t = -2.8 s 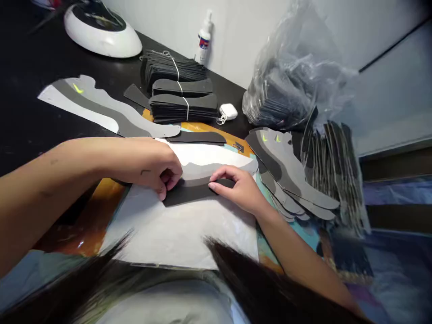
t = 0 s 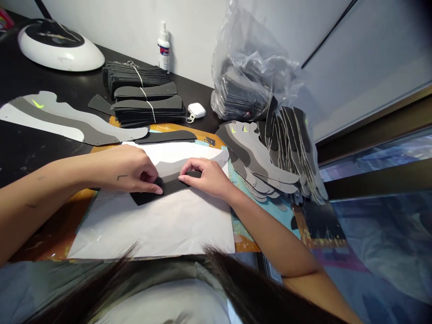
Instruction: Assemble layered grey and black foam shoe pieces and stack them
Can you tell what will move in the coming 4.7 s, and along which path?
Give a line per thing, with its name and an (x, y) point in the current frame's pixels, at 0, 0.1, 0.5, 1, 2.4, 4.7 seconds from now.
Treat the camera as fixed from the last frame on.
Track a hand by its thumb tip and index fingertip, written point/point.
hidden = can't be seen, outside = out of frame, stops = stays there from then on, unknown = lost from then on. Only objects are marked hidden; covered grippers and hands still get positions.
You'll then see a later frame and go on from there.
grey layered shoe panel with yellow logo: (171, 171) (172, 171) (180, 166) (179, 166) (182, 167) (181, 153)
left hand: (161, 190)/(138, 188) (161, 190)/(137, 187) (168, 193)/(173, 179) (171, 193)/(172, 178) (171, 194)/(180, 181) (161, 141)/(149, 151)
right hand: (180, 177)/(183, 178) (180, 177)/(183, 179) (181, 177)/(183, 178) (180, 179)/(183, 178) (195, 173)/(192, 175) (200, 147)/(201, 147)

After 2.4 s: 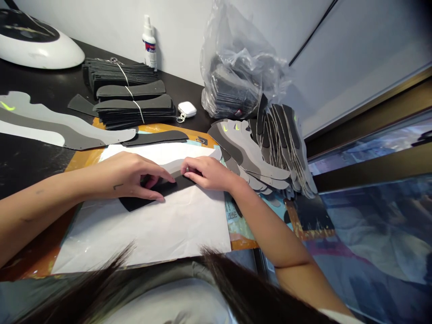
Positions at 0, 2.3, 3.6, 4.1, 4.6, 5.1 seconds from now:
grey layered shoe panel with yellow logo: (174, 168) (173, 154) (161, 165) (161, 175) (163, 165) (165, 154)
left hand: (163, 197)/(172, 183) (150, 143)/(138, 154) (137, 134)/(139, 144) (139, 151)/(141, 155) (126, 141)/(123, 147) (117, 126)/(116, 135)
right hand: (187, 174)/(185, 176) (192, 147)/(193, 147) (181, 161)/(185, 150) (177, 170)/(186, 168) (187, 161)/(188, 150) (197, 146)/(200, 133)

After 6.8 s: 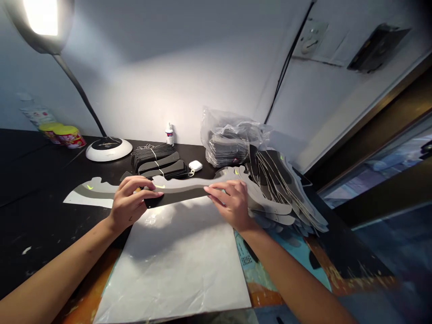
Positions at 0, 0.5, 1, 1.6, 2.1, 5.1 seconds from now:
grey layered shoe panel with yellow logo: (184, 187) (181, 192) (235, 171) (247, 188) stops
black curved foam strip: (182, 195) (178, 208) (229, 178) (234, 188) (238, 197) (238, 197)
left hand: (153, 192)/(161, 195) (160, 198)/(161, 202) (153, 187)/(159, 187) (161, 195)/(163, 186) (159, 186)/(160, 184) unknown
right hand: (211, 193)/(204, 191) (193, 214)/(193, 186) (235, 184)/(235, 166) (214, 196)/(226, 178) (213, 196)/(212, 183) (212, 198)/(205, 200)

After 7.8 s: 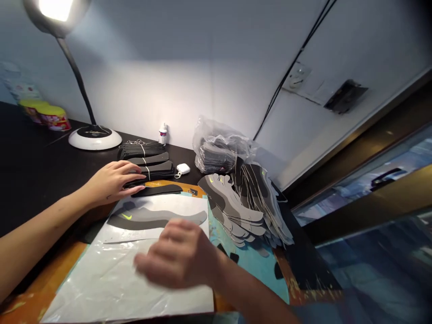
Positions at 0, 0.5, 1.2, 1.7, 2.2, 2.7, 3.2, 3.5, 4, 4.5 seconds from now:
grey layered shoe panel with yellow logo: (154, 221) (154, 221) (154, 221) (161, 211) (152, 208) (148, 209) stops
black curved foam strip: (157, 189) (157, 189) (157, 188) (158, 193) (149, 211) (146, 222) stops
left hand: (144, 187)/(146, 178) (142, 188)/(146, 184) (144, 191)/(145, 183) (145, 204)/(147, 194) (146, 212)/(147, 206) (138, 221)/(135, 221) (138, 223)/(134, 224) stops

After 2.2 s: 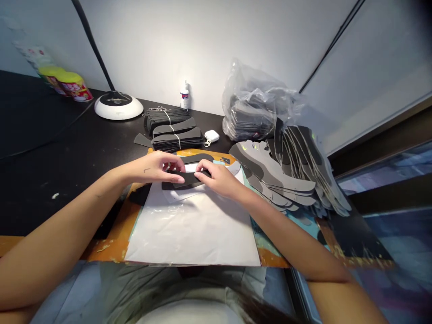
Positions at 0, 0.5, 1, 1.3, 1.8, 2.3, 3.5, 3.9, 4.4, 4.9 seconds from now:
black curved foam strip: (189, 180) (187, 190) stops
left hand: (185, 181)/(183, 175) (178, 189)/(174, 189) (178, 191)/(173, 191) (179, 193)/(172, 192) (178, 193)/(171, 192) (177, 193)/(170, 191) (166, 188)/(163, 190) (166, 190)/(162, 189) (171, 194)/(170, 189) (172, 200)/(173, 198)
right hand: (196, 174)/(197, 176) (195, 183)/(200, 184) stops

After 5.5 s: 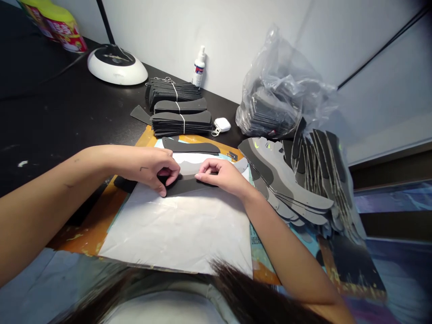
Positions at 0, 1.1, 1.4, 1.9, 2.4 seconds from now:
left hand: (165, 191)/(166, 187) (180, 185)/(168, 184) (178, 180)/(166, 182) (183, 185)/(177, 181) (187, 184)/(189, 181)

